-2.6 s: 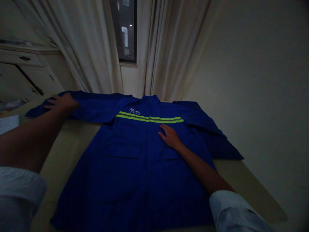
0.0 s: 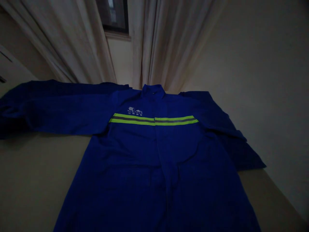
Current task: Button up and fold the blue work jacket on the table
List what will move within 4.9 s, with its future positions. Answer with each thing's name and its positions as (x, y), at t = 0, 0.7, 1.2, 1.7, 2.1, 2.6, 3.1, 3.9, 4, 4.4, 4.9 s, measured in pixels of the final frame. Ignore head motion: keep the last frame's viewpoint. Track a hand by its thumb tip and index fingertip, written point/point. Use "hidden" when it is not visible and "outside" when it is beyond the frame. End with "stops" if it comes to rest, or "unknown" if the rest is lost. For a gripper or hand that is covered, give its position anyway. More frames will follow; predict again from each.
blue work jacket with reflective stripes: hidden hidden (166, 204) (160, 171) (162, 173) (162, 171) (161, 167) stops

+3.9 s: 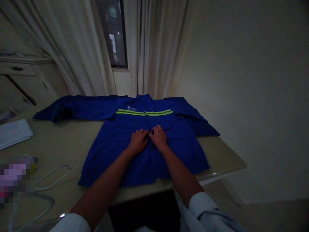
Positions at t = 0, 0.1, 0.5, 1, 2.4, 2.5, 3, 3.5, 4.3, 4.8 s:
left hand: (147, 138)/(150, 132) (147, 137)/(149, 132) (147, 137)/(149, 131) (146, 137)/(148, 131) (151, 149)/(153, 143) (152, 146)/(151, 143) (147, 144)/(149, 142) (146, 144)/(147, 141) (146, 143)/(147, 135) (146, 141)/(147, 137)
right hand: (151, 133)/(151, 132) (151, 132)/(151, 131) (150, 131)/(151, 130) (150, 132)/(150, 131) (154, 127)/(155, 127) (152, 127)/(154, 127) (153, 142)/(149, 141) (149, 141)/(148, 139) stops

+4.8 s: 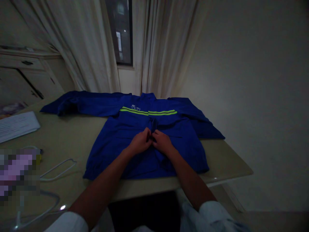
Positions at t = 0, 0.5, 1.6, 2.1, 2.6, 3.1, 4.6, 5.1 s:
left hand: (149, 140)/(150, 136) (149, 141)/(148, 141) (149, 140)/(150, 142) (150, 141)/(151, 143) (149, 139)/(148, 142) stops

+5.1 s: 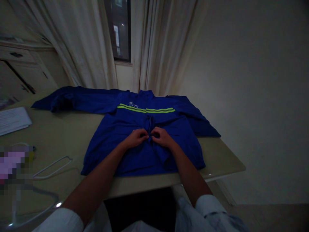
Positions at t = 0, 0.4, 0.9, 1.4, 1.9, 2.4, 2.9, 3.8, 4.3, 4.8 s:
blue work jacket with reflective stripes: (147, 130) (147, 130) (147, 130) (147, 130) (147, 138) (147, 139) (148, 140) stops
left hand: (148, 137)/(147, 138) (149, 137)/(147, 138) (147, 137)/(146, 140) (144, 131)/(145, 129) (151, 162)/(147, 146) (148, 131)/(146, 130) (148, 127)/(149, 125) stops
right hand: (152, 137)/(151, 136) (152, 137)/(151, 137) (151, 136)/(151, 135) (155, 136)/(155, 135) (154, 138)/(157, 136) (153, 128)/(150, 125) (151, 124)/(151, 125) stops

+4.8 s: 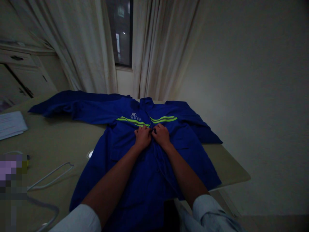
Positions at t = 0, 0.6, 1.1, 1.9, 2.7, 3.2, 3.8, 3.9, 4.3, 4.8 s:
left hand: (150, 132)/(152, 131) (150, 133)/(151, 132) (149, 133)/(152, 132) (150, 133)/(152, 131) (151, 133)/(152, 132) (152, 134)/(153, 133) (151, 133)/(152, 133) (150, 133)/(152, 133) (148, 132)/(152, 132) (146, 130)/(143, 124)

